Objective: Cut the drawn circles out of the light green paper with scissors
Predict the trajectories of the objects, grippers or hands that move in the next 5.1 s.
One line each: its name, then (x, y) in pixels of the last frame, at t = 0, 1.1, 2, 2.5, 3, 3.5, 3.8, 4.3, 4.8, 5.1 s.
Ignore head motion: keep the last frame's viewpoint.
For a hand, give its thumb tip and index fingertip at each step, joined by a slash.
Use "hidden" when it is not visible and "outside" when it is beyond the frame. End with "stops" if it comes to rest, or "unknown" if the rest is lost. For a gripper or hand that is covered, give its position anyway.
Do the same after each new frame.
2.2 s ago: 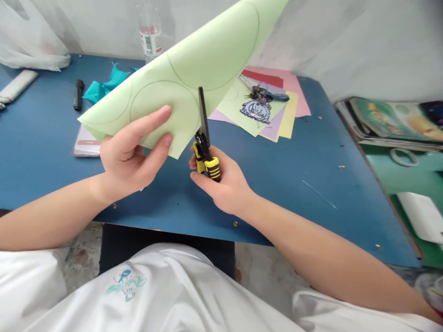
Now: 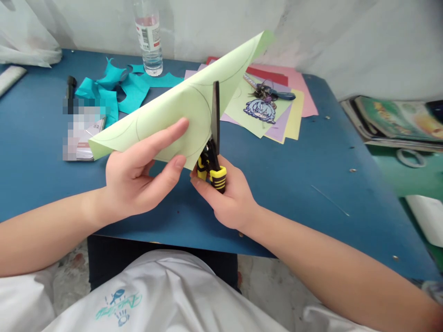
light green paper with drawn circles: (183, 106) (186, 104) (188, 99) (181, 110) (172, 111) (170, 112) (172, 111) (170, 108) (172, 87) (182, 86)
left hand: (175, 171)/(181, 128) (182, 193)/(189, 127) (179, 168)/(201, 123) (174, 159)/(192, 135) (170, 146)/(182, 140) (168, 148)/(166, 146) (171, 148)/(163, 145) (168, 140)/(174, 119) (181, 163)/(169, 96) (179, 155)/(173, 96)

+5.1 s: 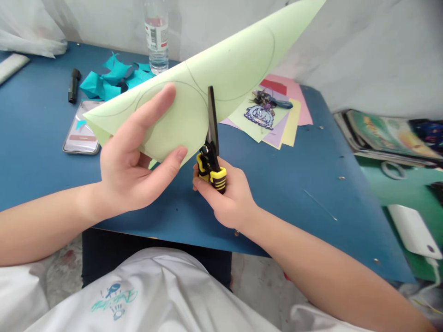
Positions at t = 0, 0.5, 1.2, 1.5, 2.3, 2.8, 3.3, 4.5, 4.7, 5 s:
light green paper with drawn circles: (194, 85) (196, 83) (187, 94) (184, 88) (178, 75) (170, 79) (173, 77) (182, 82) (178, 82) (174, 83)
left hand: (185, 151)/(184, 94) (183, 151)/(178, 92) (181, 145)/(179, 70) (182, 145)/(182, 62) (177, 141)/(157, 46) (170, 139)/(152, 32) (168, 139)/(153, 24) (168, 142)/(154, 37) (163, 138)/(152, 27) (162, 134)/(157, 33)
right hand: (192, 180)/(197, 175) (195, 179)/(199, 175) (196, 176)/(201, 175) (196, 176)/(200, 175) (197, 177)/(201, 176) (194, 178)/(201, 176) (193, 179)/(207, 184) stops

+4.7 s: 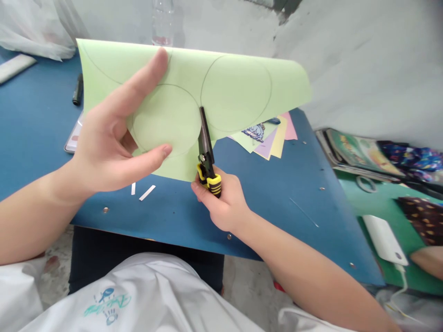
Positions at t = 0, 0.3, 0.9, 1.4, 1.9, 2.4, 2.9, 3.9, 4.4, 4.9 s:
light green paper with drawn circles: (187, 97) (183, 97) (189, 104) (192, 109) (192, 109) (193, 111) (191, 113) (191, 108) (189, 108) (186, 113)
left hand: (170, 143)/(169, 53) (169, 139)/(172, 57) (166, 149)/(180, 71) (169, 156)/(185, 82) (167, 154)/(179, 82) (164, 153)/(175, 79) (170, 146)/(184, 85) (166, 138)/(173, 77) (166, 139)/(171, 75) (164, 131)/(171, 81)
right hand: (190, 183)/(204, 190) (190, 183)/(203, 189) (189, 187)/(196, 188) (190, 187)/(196, 189) (188, 187)/(195, 188) (189, 187)/(195, 189) (189, 187)/(197, 192) (188, 189)/(198, 195) stops

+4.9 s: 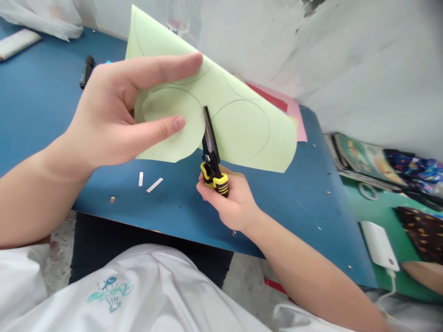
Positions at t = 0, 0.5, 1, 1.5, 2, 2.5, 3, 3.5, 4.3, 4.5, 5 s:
light green paper with drawn circles: (208, 100) (207, 98) (211, 102) (216, 107) (216, 108) (215, 111) (214, 112) (213, 113) (208, 107) (211, 115) (213, 113)
left hand: (184, 117)/(194, 63) (183, 118)/(196, 64) (184, 127)/(202, 75) (188, 131)/(201, 74) (188, 131)/(202, 76) (186, 133)/(205, 75) (185, 134)/(207, 78) (185, 125)/(200, 78) (179, 144)/(203, 74) (191, 148)/(205, 88) (191, 144)/(205, 82)
right hand: (195, 184)/(204, 190) (193, 187)/(201, 186) (192, 188)/(200, 186) (192, 186)/(202, 189) (195, 186)/(202, 188) (197, 188)/(202, 185) (199, 188)/(203, 185) (199, 188)/(204, 185) (205, 188)/(207, 183) (202, 187)/(205, 183) (200, 188)/(205, 182)

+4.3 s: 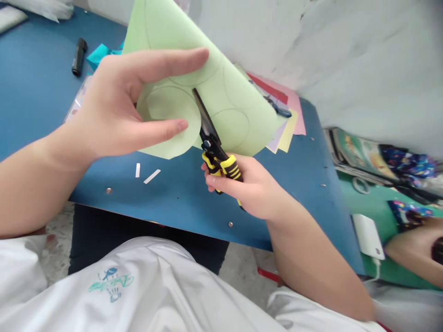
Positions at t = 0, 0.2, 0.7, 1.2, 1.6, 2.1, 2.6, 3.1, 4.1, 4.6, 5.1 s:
light green paper with drawn circles: (208, 92) (211, 101) (213, 100) (215, 100) (216, 101) (214, 99) (212, 103) (211, 105) (219, 97) (211, 100) (210, 102)
black and yellow scissors: (213, 145) (212, 145) (213, 146) (212, 146) (212, 145) (212, 147) (211, 147) (211, 149) (224, 142) (216, 145) (217, 145)
left hand: (177, 132)/(203, 58) (189, 137)/(205, 74) (189, 133)/(205, 67) (182, 132)/(205, 62) (194, 129)/(207, 64) (185, 133)/(204, 62) (174, 149)/(197, 70) (184, 155)/(203, 79) (183, 141)/(180, 122) (182, 148)/(193, 118) (194, 136)/(166, 135)
right hand: (203, 179)/(205, 176) (201, 178)/(203, 175) (198, 179)/(203, 174) (195, 178)/(202, 172) (196, 178)/(202, 172) (195, 178)/(202, 172) (199, 180)/(204, 173) (200, 180)/(204, 174) (199, 168)/(204, 166) (195, 172)/(201, 170) (192, 172)/(199, 171)

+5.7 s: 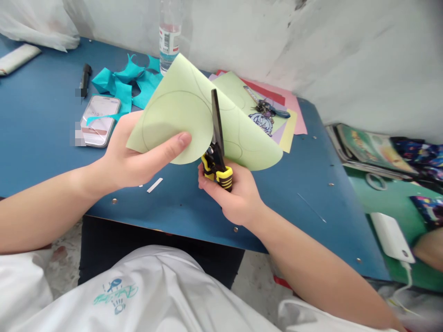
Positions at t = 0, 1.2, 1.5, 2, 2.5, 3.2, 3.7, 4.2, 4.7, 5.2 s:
light green paper with drawn circles: (204, 113) (201, 113) (201, 111) (201, 115) (199, 116) (197, 115) (197, 109) (201, 102) (196, 112) (194, 109)
left hand: (192, 155)/(162, 153) (183, 133)/(155, 151) (196, 117)/(156, 151) (184, 119)/(152, 153) (180, 118)/(145, 152) (190, 117)/(148, 151) (185, 118)/(143, 152) (181, 117)/(139, 150) (182, 115)/(132, 149) (187, 127)/(128, 148)
right hand: (193, 179)/(201, 176) (196, 177)/(202, 176) (195, 178)/(201, 177) (196, 178)/(202, 177) (197, 179)/(202, 176) (198, 179)/(204, 175) (197, 179)/(205, 178) (196, 178)/(205, 177) (198, 178)/(204, 178) (200, 179)/(209, 181)

